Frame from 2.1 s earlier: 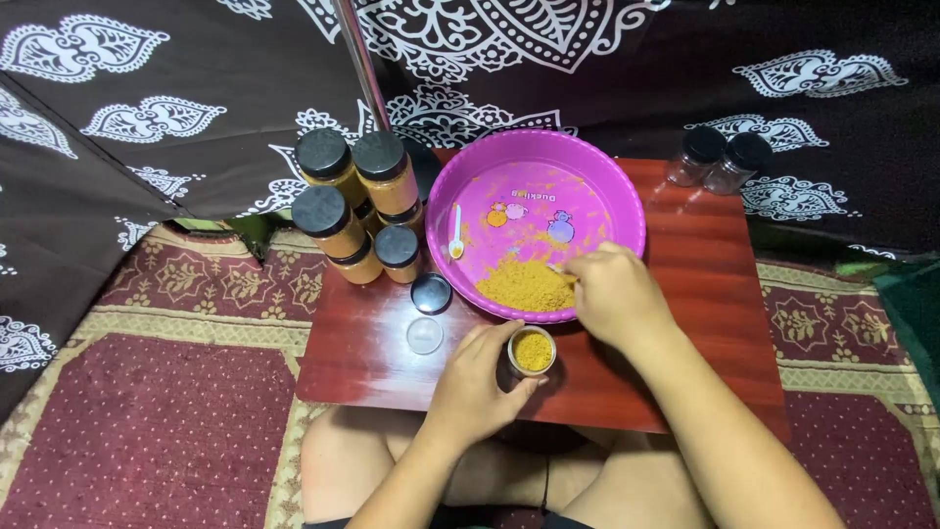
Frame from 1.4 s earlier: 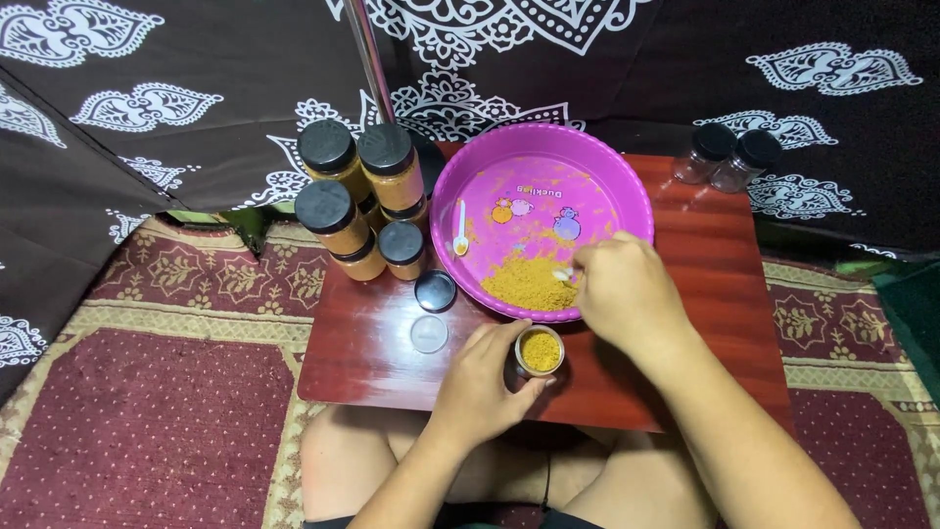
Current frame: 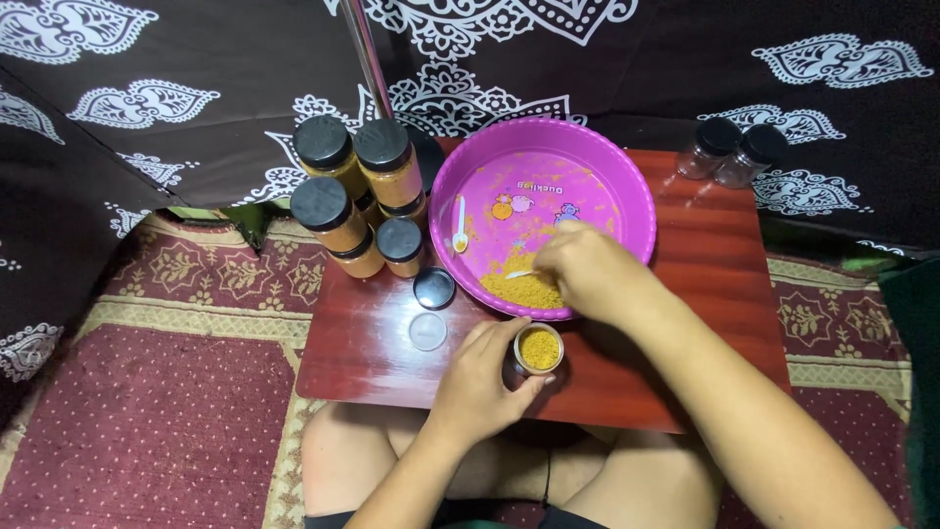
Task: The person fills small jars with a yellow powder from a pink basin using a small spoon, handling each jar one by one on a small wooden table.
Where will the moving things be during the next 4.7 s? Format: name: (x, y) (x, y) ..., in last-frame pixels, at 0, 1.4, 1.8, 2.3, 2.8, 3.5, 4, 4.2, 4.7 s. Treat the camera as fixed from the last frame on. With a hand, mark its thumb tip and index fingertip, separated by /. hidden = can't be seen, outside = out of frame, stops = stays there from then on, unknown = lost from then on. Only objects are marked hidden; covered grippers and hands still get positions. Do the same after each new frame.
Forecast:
small open jar of yellow powder: (536, 353) (537, 348) (539, 341) (542, 330) (536, 333) (535, 366) (535, 369) (536, 369) (533, 359)
small white plastic spoon: (523, 273) (569, 251) (570, 260) (552, 305) (590, 246) (590, 239) (588, 239) (588, 238) (565, 270)
left hand: (542, 377)/(528, 318) (544, 378)/(528, 318) (552, 368)/(532, 311) (558, 358)/(538, 298) (554, 365)/(535, 305) (531, 395)/(532, 340) (528, 396)/(532, 343) (532, 395)/(531, 339) (535, 387)/(528, 327)
right hand: (561, 277)/(553, 281) (603, 241)/(569, 246) (604, 237)/(579, 251) (600, 281)/(556, 299) (648, 236)/(610, 255) (632, 255)/(613, 243) (629, 255)/(611, 242) (627, 251)/(607, 238) (584, 277)/(574, 274)

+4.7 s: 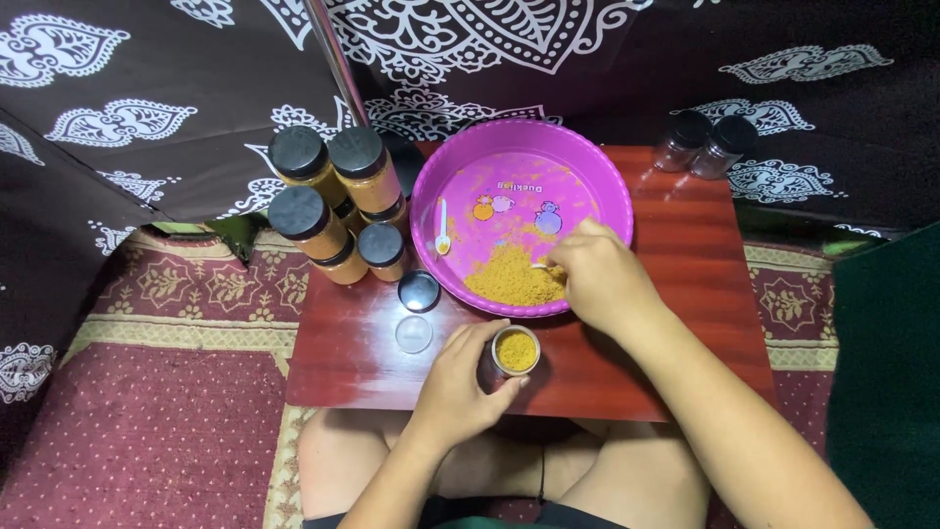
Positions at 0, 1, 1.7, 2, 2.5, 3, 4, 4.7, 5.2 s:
small open jar of yellow powder: (514, 354) (514, 355) (516, 354) (517, 355) (518, 355) (516, 354) (514, 353) (521, 328) (515, 325)
small white plastic spoon: (543, 266) (502, 277) (532, 251) (533, 259) (541, 248) (539, 248) (547, 254) (530, 292) (552, 255)
left hand: (518, 382)/(508, 323) (518, 381)/(508, 321) (520, 380)/(507, 322) (520, 381)/(510, 321) (521, 381)/(509, 321) (521, 381)/(509, 321) (521, 382)/(507, 319) (535, 355)/(510, 296) (530, 358)/(506, 297)
right hand: (563, 271)/(553, 269) (538, 280)/(525, 284) (553, 253)/(542, 237) (561, 253)/(543, 245) (557, 251)/(545, 248) (564, 254)/(549, 243) (573, 243)/(546, 250) (565, 266)/(535, 286) (611, 240)/(569, 261)

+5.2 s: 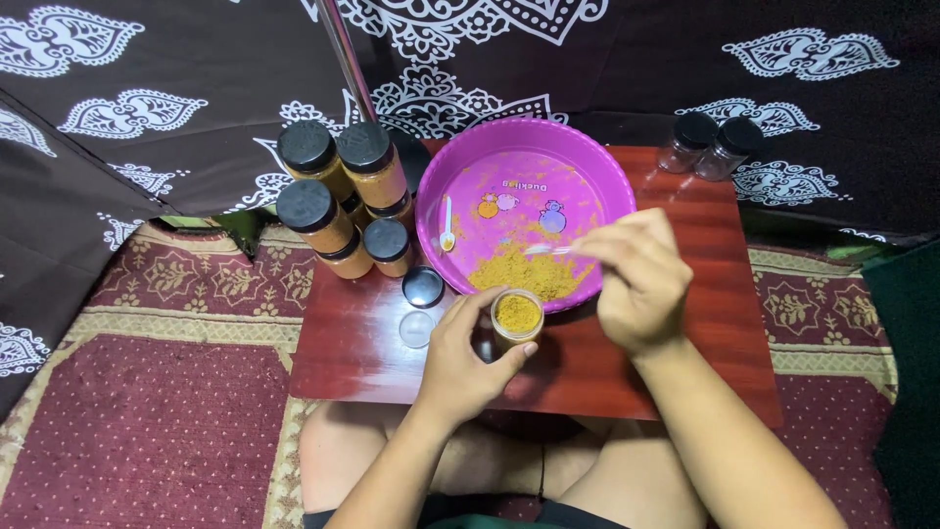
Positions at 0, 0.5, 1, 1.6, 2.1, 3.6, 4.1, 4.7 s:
small open jar of yellow powder: (515, 320) (506, 316) (508, 310) (517, 349) (521, 350) (517, 341) (515, 332) (513, 330)
small white plastic spoon: (552, 250) (573, 239) (577, 237) (585, 243) (589, 243) (590, 251) (587, 236) (567, 225)
left hand: (530, 352)/(507, 292) (512, 340)/(503, 290) (510, 333)/(498, 284) (527, 377)/(512, 318) (530, 375)/(513, 318) (526, 366)/(507, 315) (521, 358)/(504, 300) (524, 357)/(503, 297)
right hand: (610, 235)/(569, 256) (609, 238)/(583, 247) (608, 238)/(586, 245) (615, 254)/(599, 244) (618, 257)/(604, 238) (621, 248)/(597, 253) (610, 252)/(598, 225) (591, 236)/(582, 221)

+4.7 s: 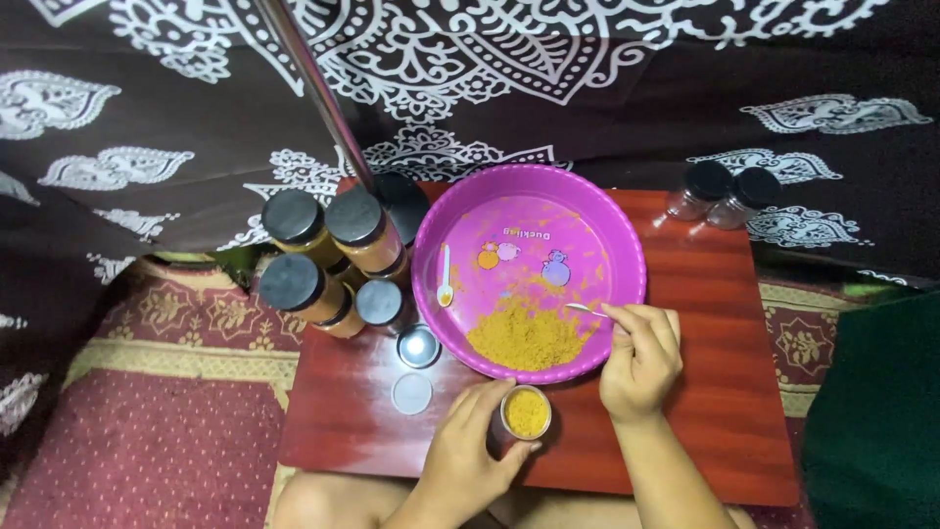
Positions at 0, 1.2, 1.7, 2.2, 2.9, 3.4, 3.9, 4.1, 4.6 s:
small open jar of yellow powder: (521, 417) (511, 422) (509, 421) (512, 420) (513, 417) (513, 418) (512, 418) (512, 416) (514, 382)
small white plastic spoon: (587, 309) (521, 315) (502, 319) (498, 333) (543, 316) (540, 323) (544, 316) (547, 314) (534, 350)
left hand: (531, 446)/(513, 382) (518, 450)/(505, 390) (516, 449)/(504, 387) (517, 448)/(506, 388) (518, 448)/(507, 384) (517, 448)/(507, 386) (517, 448)/(507, 386) (516, 451)/(507, 384) (521, 417)/(507, 347)
right hand: (612, 324)/(604, 307) (544, 319)/(542, 320) (530, 322)/(525, 322) (521, 330)/(527, 336) (568, 314)/(553, 303) (570, 315)/(542, 316) (579, 310)/(543, 314) (583, 299)/(553, 309) (574, 332)/(543, 332)

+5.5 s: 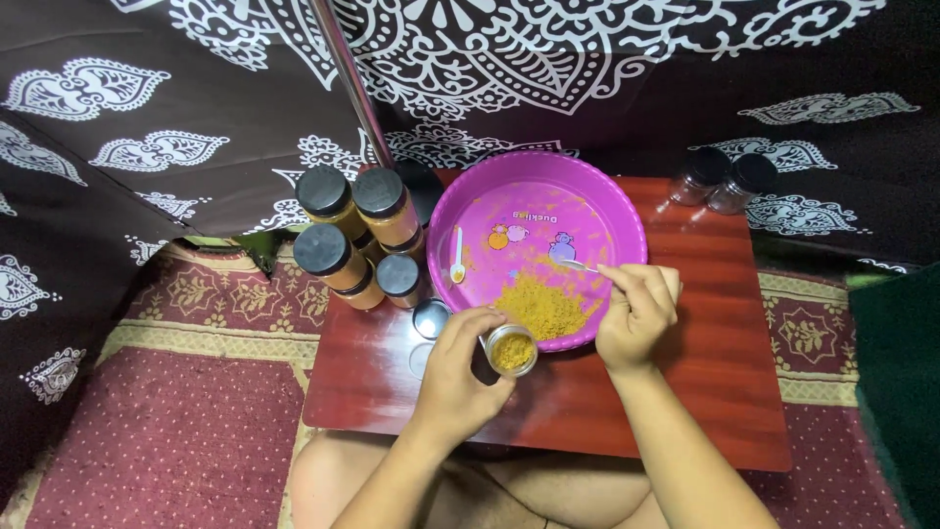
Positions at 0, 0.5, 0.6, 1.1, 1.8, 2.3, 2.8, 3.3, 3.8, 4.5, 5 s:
small open jar of yellow powder: (508, 351) (506, 355) (504, 368) (519, 390) stops
small white plastic spoon: (579, 264) (580, 263) (578, 259) (535, 298) (543, 293) (541, 302) (553, 295) (564, 292) (575, 289) (563, 299) (562, 299)
left hand: (509, 376)/(501, 318) (508, 379)/(498, 320) (508, 396)/(497, 335) (521, 414)/(516, 359) stops
right hand: (615, 282)/(599, 268) (609, 277)/(594, 265) (613, 272)/(593, 260) (552, 298)/(548, 291) (560, 288)/(558, 283) (559, 295)/(553, 291) (572, 296)/(559, 287) (568, 290)/(577, 292) (589, 292)/(590, 287) (575, 298)/(572, 302) (570, 295)/(579, 299)

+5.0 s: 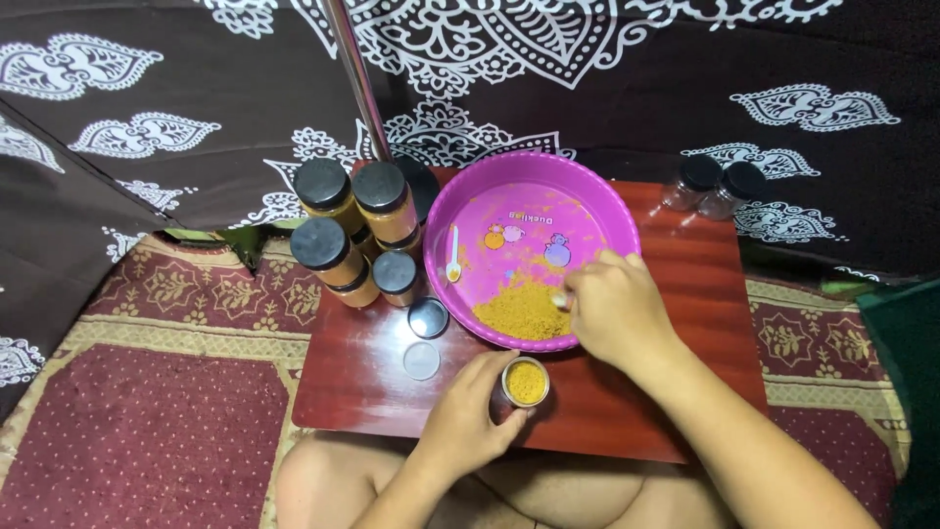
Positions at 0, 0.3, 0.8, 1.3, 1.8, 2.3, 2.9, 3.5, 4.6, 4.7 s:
small open jar of yellow powder: (523, 386) (521, 386) (522, 387) (522, 386) (523, 386) (523, 387) (521, 378) (528, 367) (521, 402) (521, 403)
small white plastic spoon: (561, 300) (540, 296) (566, 288) (585, 298) (572, 314) (565, 321) (566, 306) (541, 338) (573, 272) (573, 270)
left hand: (521, 416)/(514, 351) (521, 414)/(515, 352) (522, 415)/(516, 352) (523, 414)/(515, 352) (524, 414)/(516, 352) (521, 416)/(517, 353) (523, 410)/(509, 351) (529, 399)/(514, 336) (518, 429)/(520, 380) (515, 428)/(518, 379)
right hand: (570, 296)/(578, 300) (554, 307)/(552, 303) (602, 288)/(581, 279) (616, 291)/(599, 282) (601, 314)/(581, 302) (582, 322)/(568, 312) (600, 307)/(580, 296) (584, 342)/(565, 335) (600, 288)/(596, 280) (603, 287)/(598, 278)

